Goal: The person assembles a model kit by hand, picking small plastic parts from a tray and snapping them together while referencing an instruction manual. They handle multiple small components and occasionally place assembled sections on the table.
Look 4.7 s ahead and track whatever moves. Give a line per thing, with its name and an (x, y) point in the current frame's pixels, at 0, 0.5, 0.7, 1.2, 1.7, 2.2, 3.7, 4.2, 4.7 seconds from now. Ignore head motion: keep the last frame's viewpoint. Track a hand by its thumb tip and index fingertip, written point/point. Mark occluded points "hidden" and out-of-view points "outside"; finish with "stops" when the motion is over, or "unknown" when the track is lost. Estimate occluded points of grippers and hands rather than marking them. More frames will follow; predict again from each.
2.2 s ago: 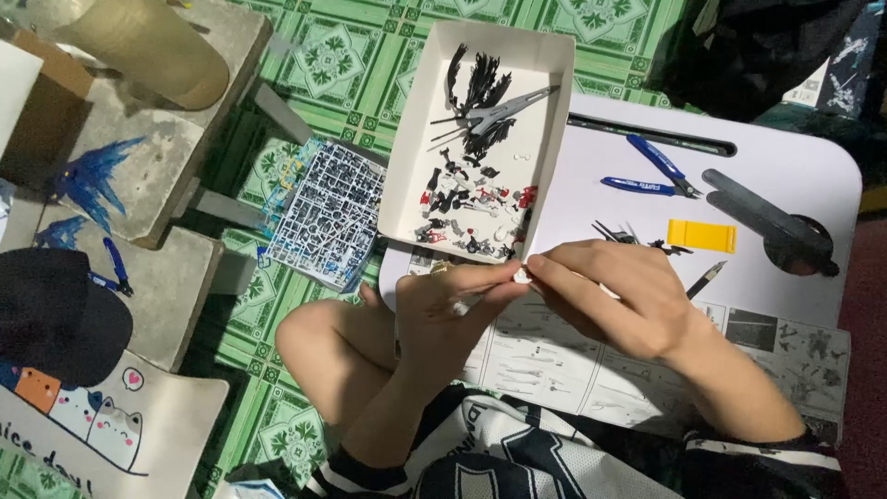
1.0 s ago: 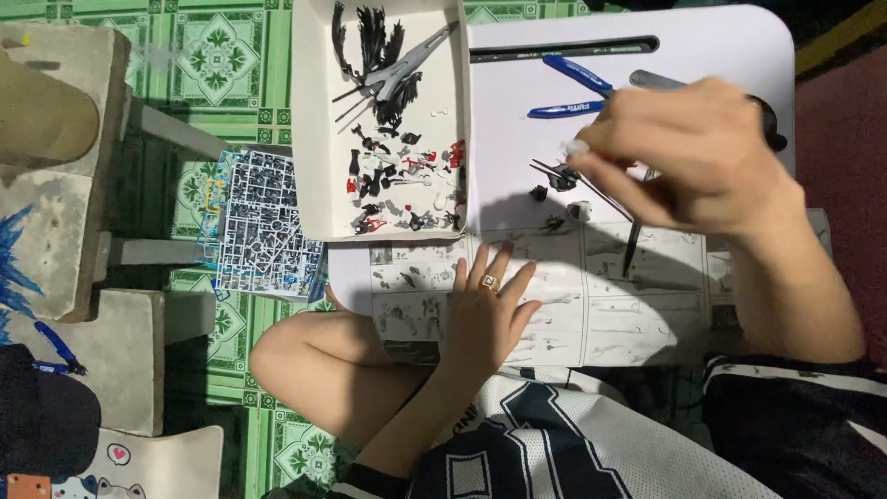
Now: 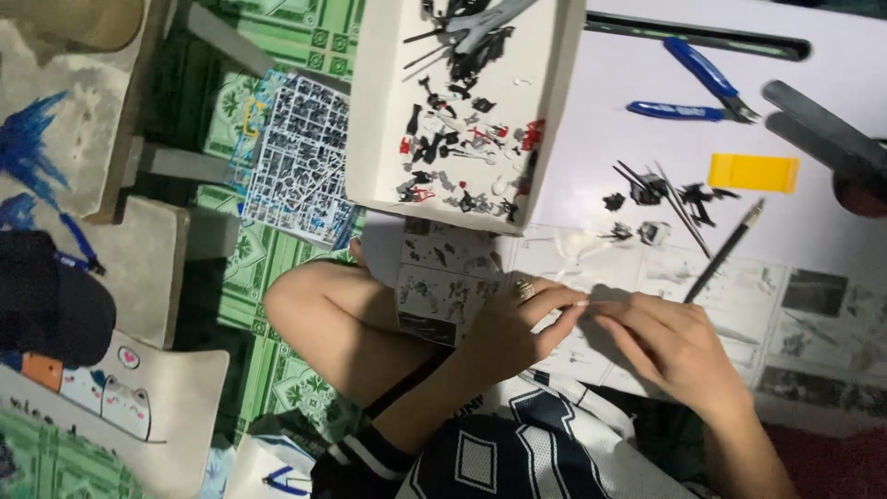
small white and red model part: (586, 298) (594, 238) (598, 214) stops
left hand: (572, 307)/(578, 297) (563, 262)/(573, 242) (572, 276)/(581, 249) (482, 338)/(487, 325) (430, 323)/(432, 308) (457, 324)/(463, 311) unknown
right hand: (607, 323)/(602, 317) (626, 309)/(624, 290) (625, 305)/(620, 288) (633, 326)/(629, 309) (648, 269)/(666, 234) (659, 239)/(670, 205) (647, 277)/(657, 257) (634, 287)/(636, 262) (603, 299)/(603, 269)

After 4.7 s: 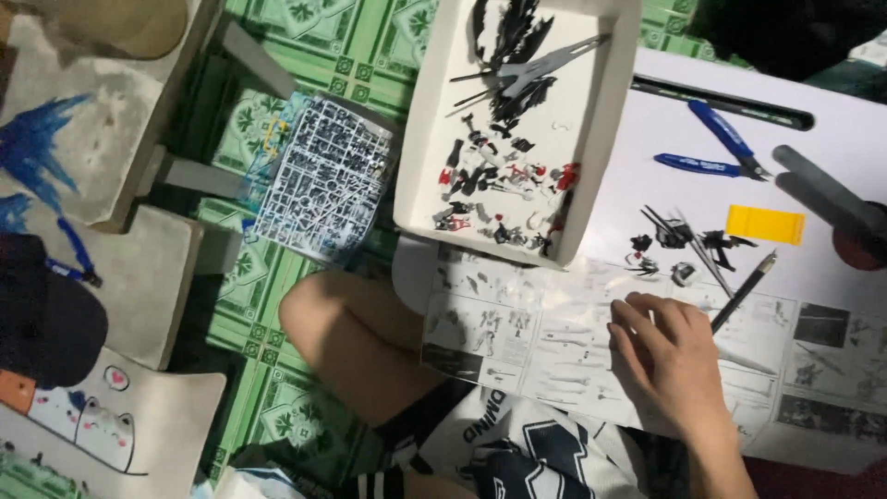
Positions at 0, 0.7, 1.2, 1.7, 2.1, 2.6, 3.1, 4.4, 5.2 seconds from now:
small chunky black model part: (642, 243) (642, 243) (642, 243) (642, 243) (642, 243) (642, 243) (642, 243) hidden (545, 330)
left hand: outside/(504, 489) (479, 248)/(471, 218) (439, 247)/(431, 221) (448, 308)/(448, 286) (449, 314)/(450, 291) (448, 321)/(448, 299) (447, 323)/(447, 300) (445, 322)/(448, 303) (527, 346)/(515, 306)
right hand: (617, 337)/(617, 309) (613, 330)/(615, 305) (617, 326)/(620, 303) (630, 328)/(633, 304) (692, 278)/(707, 249) (677, 260)/(674, 230) (708, 253)/(701, 229) (634, 254)/(628, 241) (563, 324)/(558, 324)

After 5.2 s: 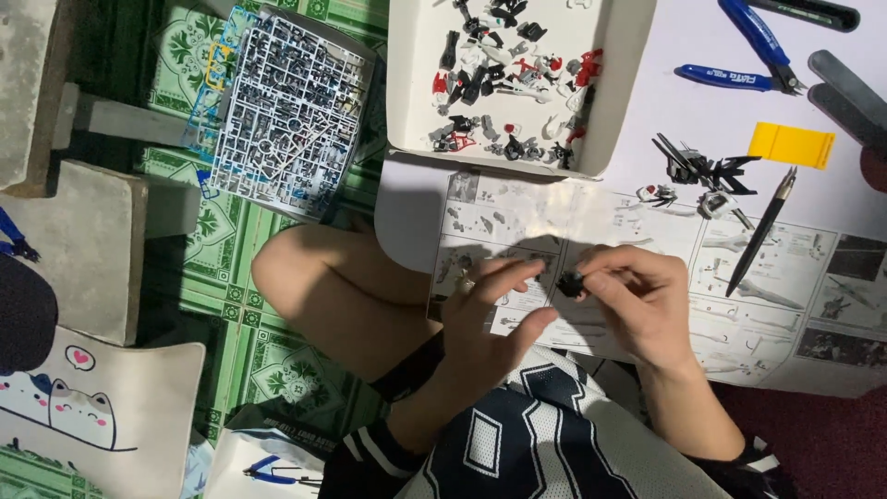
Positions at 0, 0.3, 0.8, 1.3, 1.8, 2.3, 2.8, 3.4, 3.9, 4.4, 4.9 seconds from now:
small chunky black model part: (571, 284) (573, 293) (567, 291) (566, 288) (559, 261) (556, 269) (555, 269) (555, 268) (554, 261) (561, 246) (554, 252)
left hand: (559, 309)/(545, 263) (582, 307)/(581, 288) (569, 303)/(576, 299) (571, 300)/(574, 294) (463, 278)/(477, 241) (500, 89)/(502, 93) (495, 73)/(483, 75) (575, 87)/(562, 98) (569, 99)/(573, 94) (501, 215)/(504, 190) (492, 310)/(497, 303)
right hand: (590, 276)/(584, 276) (580, 278)/(570, 281) (576, 288)/(563, 279) (578, 301)/(575, 279) (572, 278)/(572, 248) (565, 278)/(563, 256) (565, 273)/(561, 247) (565, 275)/(563, 251) (568, 269)/(564, 247) (565, 259)/(568, 241) (560, 256)/(562, 245)

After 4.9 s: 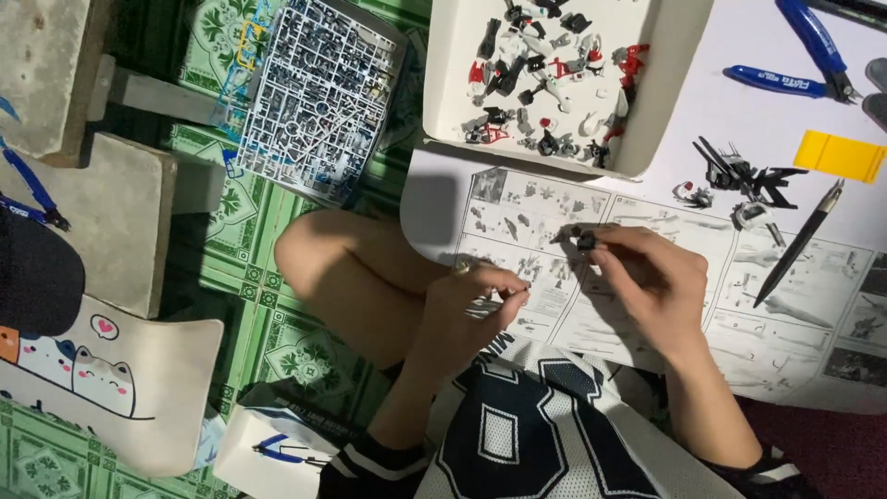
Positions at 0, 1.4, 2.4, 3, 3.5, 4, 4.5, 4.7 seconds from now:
small chunky black model part: (586, 241) (582, 246) (588, 271) (589, 291) (576, 294) (567, 276) (585, 262) (585, 264)
tiny dark model piece: (528, 284) hidden (576, 266) (579, 287) (557, 273) (537, 260) (519, 248) (520, 244)
left hand: (524, 296)/(532, 289) (529, 258)/(533, 242) (568, 274)/(571, 255) (573, 293)/(577, 276) (566, 294)/(572, 278) (543, 268)/(548, 258) (514, 258)/(513, 242) (514, 253)/(514, 237)
right hand: (596, 246)/(598, 234) (586, 265)/(600, 241) (596, 283)/(601, 267) (595, 300)/(594, 285) (579, 306)/(579, 291) (578, 279)/(565, 265) (585, 273)/(592, 254) (585, 274)/(591, 255)

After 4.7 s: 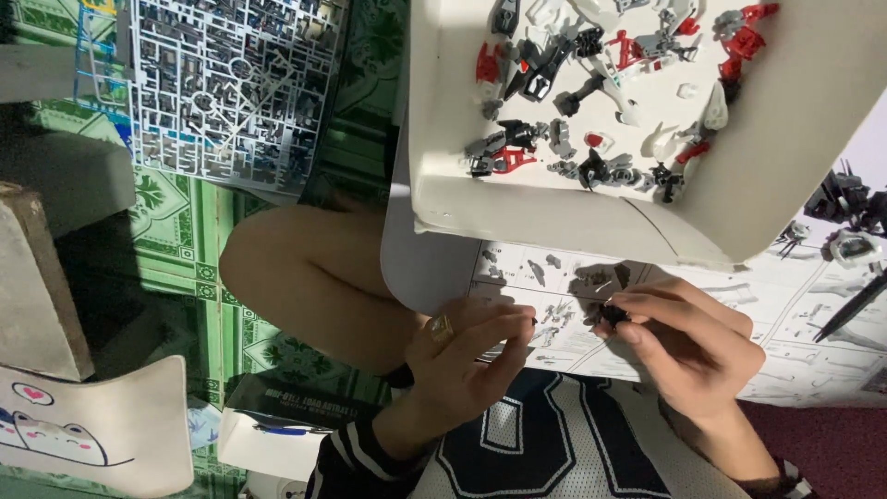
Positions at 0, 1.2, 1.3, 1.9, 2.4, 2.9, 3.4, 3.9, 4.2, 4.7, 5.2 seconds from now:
small chunky black model part: (614, 315) (591, 305) (592, 306) (592, 308) (595, 311) (607, 304) (630, 368) (654, 418) (659, 463) (664, 458) (688, 467)
tiny dark model piece: (534, 320) (538, 310) (544, 311) (574, 305) (584, 309) hidden hidden hidden hidden hidden hidden
left hand: (524, 325)/(526, 318) (530, 326)/(527, 311) (538, 326)/(533, 313) (559, 320)/(561, 309) (581, 326)/(577, 310) (587, 345)/(587, 338) (621, 396)/(621, 381) (635, 462)/(646, 462) outside outside outside
right hand: (613, 329)/(622, 303) (600, 320)/(604, 294) (598, 323)/(604, 297) (597, 323)/(605, 294) (602, 322)/(601, 303) (621, 314)/(618, 295) (625, 356)/(634, 329) (639, 398)/(663, 386) (638, 422)/(662, 425) (648, 420)/(671, 418) (681, 420)/(679, 404)

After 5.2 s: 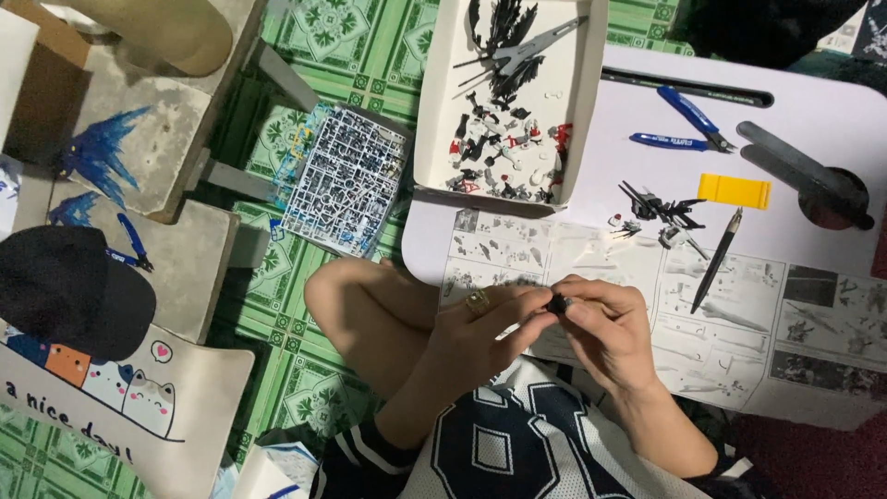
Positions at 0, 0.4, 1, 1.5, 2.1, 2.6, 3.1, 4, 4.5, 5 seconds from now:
small chunky black model part: (557, 304) (555, 298) (556, 298) (557, 296) (552, 299) (548, 306) (545, 301) (539, 304) (539, 303) (540, 318)
left hand: (547, 317)/(548, 300) (544, 314)/(546, 291) (539, 304)/(544, 287) (541, 299)/(548, 291) (536, 307)/(541, 290) (531, 313)/(538, 297) (524, 307)/(535, 300) (521, 307)/(532, 295) (519, 309)/(534, 295) (518, 318)/(527, 315)
right hand: (567, 308)/(560, 292) (571, 309)/(562, 291) (562, 319)/(567, 288) (563, 315)/(567, 284) (559, 318)/(556, 283) (550, 324)/(546, 290) (548, 314)/(539, 291) (550, 319)/(542, 294) (545, 316)/(536, 291) (554, 326)/(538, 307)

